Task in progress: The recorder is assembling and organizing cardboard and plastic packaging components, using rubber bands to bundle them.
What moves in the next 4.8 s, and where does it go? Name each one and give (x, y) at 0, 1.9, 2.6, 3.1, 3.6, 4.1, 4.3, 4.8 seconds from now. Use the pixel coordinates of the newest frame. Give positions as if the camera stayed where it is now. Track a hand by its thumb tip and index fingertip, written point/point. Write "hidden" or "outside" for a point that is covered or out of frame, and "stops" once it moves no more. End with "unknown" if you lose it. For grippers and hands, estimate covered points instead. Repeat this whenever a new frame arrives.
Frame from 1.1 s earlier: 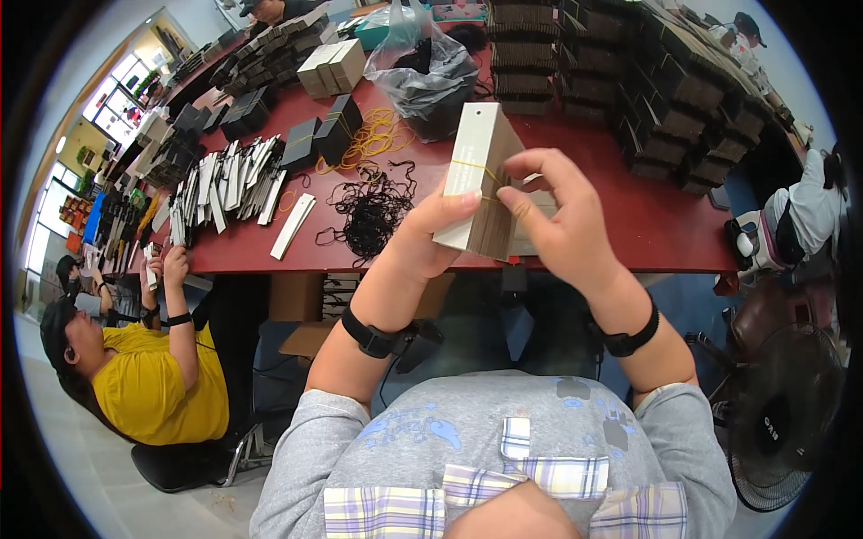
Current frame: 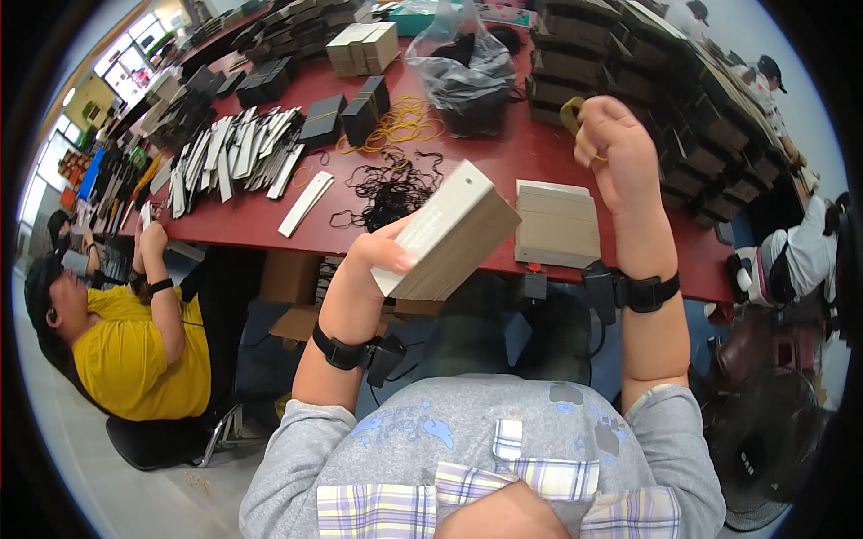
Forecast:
stack of beige cardboard tags: (448, 236) (682, 187) (653, 225) (653, 224) (653, 224) (654, 225) (653, 224) (600, 147)
left hand: (403, 259)/(463, 212) (566, 103)/(601, 142) (578, 179)/(531, 180) (576, 200)/(546, 176) (581, 189)/(540, 177) (544, 268)/(573, 187) (542, 266)/(568, 186) (551, 266)/(561, 186)
right hand: (583, 116)/(578, 124) (661, 242)/(710, 162) (629, 246)/(684, 201) (628, 243)/(683, 198) (628, 245)/(684, 200) (629, 245)/(684, 201) (629, 243)/(683, 200) (593, 183)/(619, 111)

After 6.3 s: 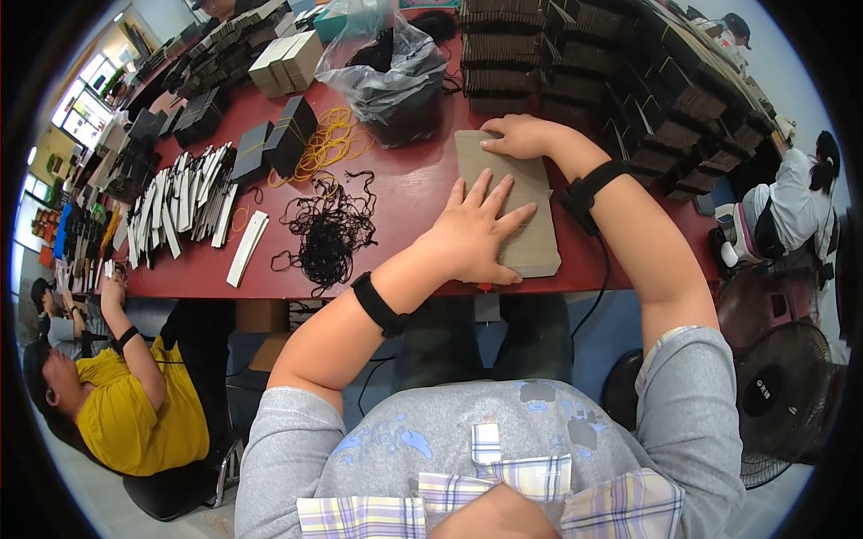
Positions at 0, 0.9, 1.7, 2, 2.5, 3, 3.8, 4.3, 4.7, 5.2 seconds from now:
stack of beige cardboard tags: (519, 232) (517, 232) (516, 236) (516, 237) (517, 237) (507, 238) (502, 234) (502, 232) (508, 234) (508, 239)
left hand: (510, 276)/(532, 205) (507, 275)/(532, 205) (532, 289)/(522, 198) unknown
right hand: (486, 154)/(480, 129) (547, 142)/(541, 133) (476, 153)/(495, 115) (492, 151)/(505, 115) (508, 182)/(512, 145) (502, 234)/(510, 177) (516, 266)/(506, 221) (514, 253)/(516, 209) (530, 243)/(528, 202) (579, 247)/(567, 239)

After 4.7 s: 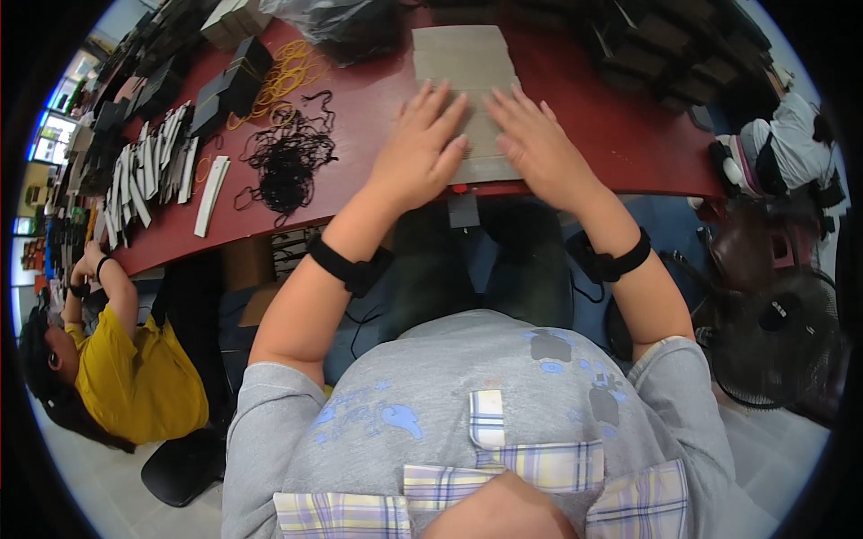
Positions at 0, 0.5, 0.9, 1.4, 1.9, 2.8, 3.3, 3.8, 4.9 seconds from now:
yellow rubber band: hidden hidden hidden hidden hidden (283, 86) (279, 101) (250, 157) (239, 115)
left hand: (459, 143)/(460, 98) (443, 132)/(437, 86) (411, 150)/(405, 131) (322, 166)/(296, 151) (290, 125)/(281, 121) (283, 89)/(278, 91) (276, 98)/(272, 107) (252, 151)/(260, 126) (226, 106)/(234, 105)
right hand: (503, 139)/(496, 96) (560, 135)/(544, 127) (554, 146)/(546, 148) (553, 141)/(548, 145) (553, 147)/(548, 149) (551, 155)/(546, 157) (547, 157)/(543, 158) stops

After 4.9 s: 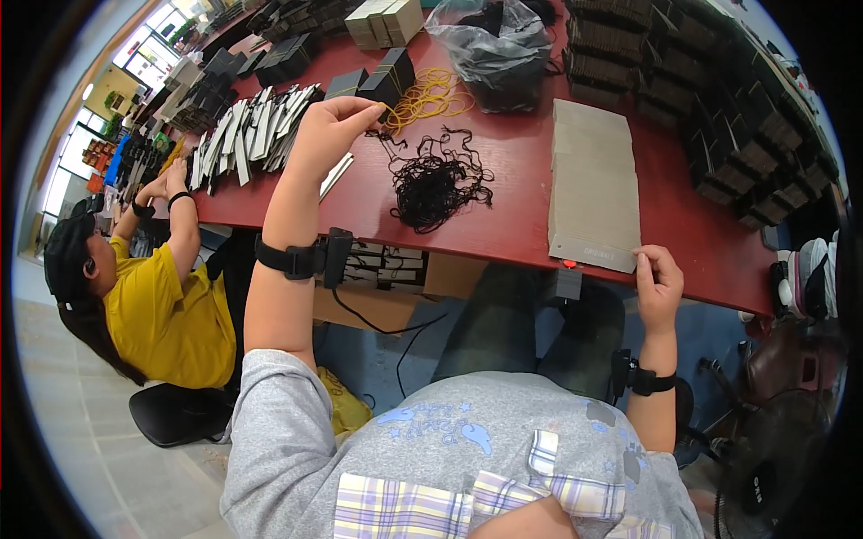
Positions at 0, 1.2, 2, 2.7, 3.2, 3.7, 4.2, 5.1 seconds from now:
pile of black strings: (434, 183) (434, 183) (448, 194) (442, 194) (434, 185) (434, 185) (455, 177) (400, 174)
single black string: (387, 143) (516, 175) hidden hidden hidden hidden hidden hidden
yellow rubber band: hidden hidden hidden hidden (449, 91) (422, 54) hidden hidden
left hand: (380, 108)/(384, 110) (390, 93)/(405, 108) (458, 177)/(454, 169) (456, 172)/(458, 165) (448, 103)/(450, 98) (446, 112)/(425, 78) (462, 188)/(459, 169) (387, 122)/(359, 110)
right hand: (640, 257)/(637, 256) (523, 173)/(510, 168) (666, 229)/(661, 220) (649, 244)/(646, 239) stops

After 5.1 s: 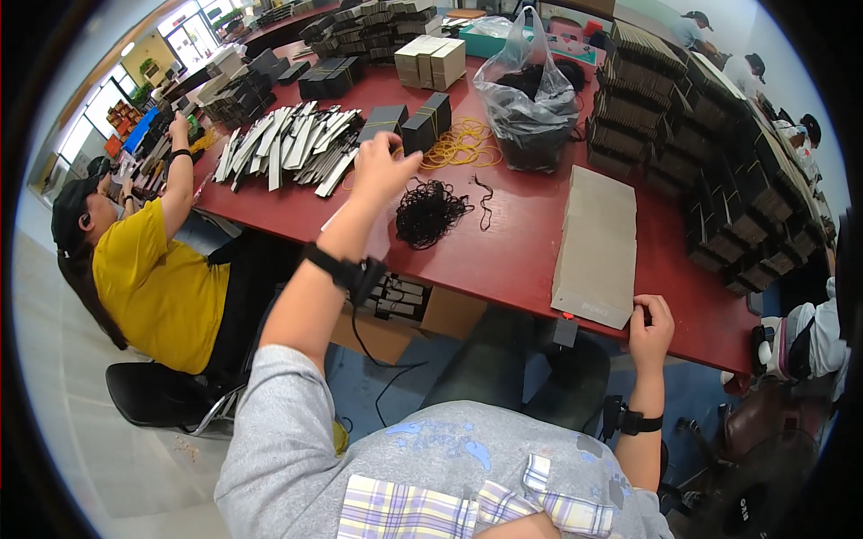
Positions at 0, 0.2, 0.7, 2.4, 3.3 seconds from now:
stack of black tags: (426, 124) (429, 125) (446, 122) (442, 239) (507, 246)
yellow rubber band: (430, 116) (432, 116) (444, 119) (536, 240) hidden
left hand: (420, 160)/(396, 144) (440, 137)/(405, 138) (434, 149)/(429, 142) (429, 254)/(456, 243) (451, 207)/(542, 246)
right hand: (640, 308)/(639, 302) (640, 308)/(639, 302) (647, 294)/(646, 283) (536, 238)/(545, 246) (548, 271)/(512, 210)

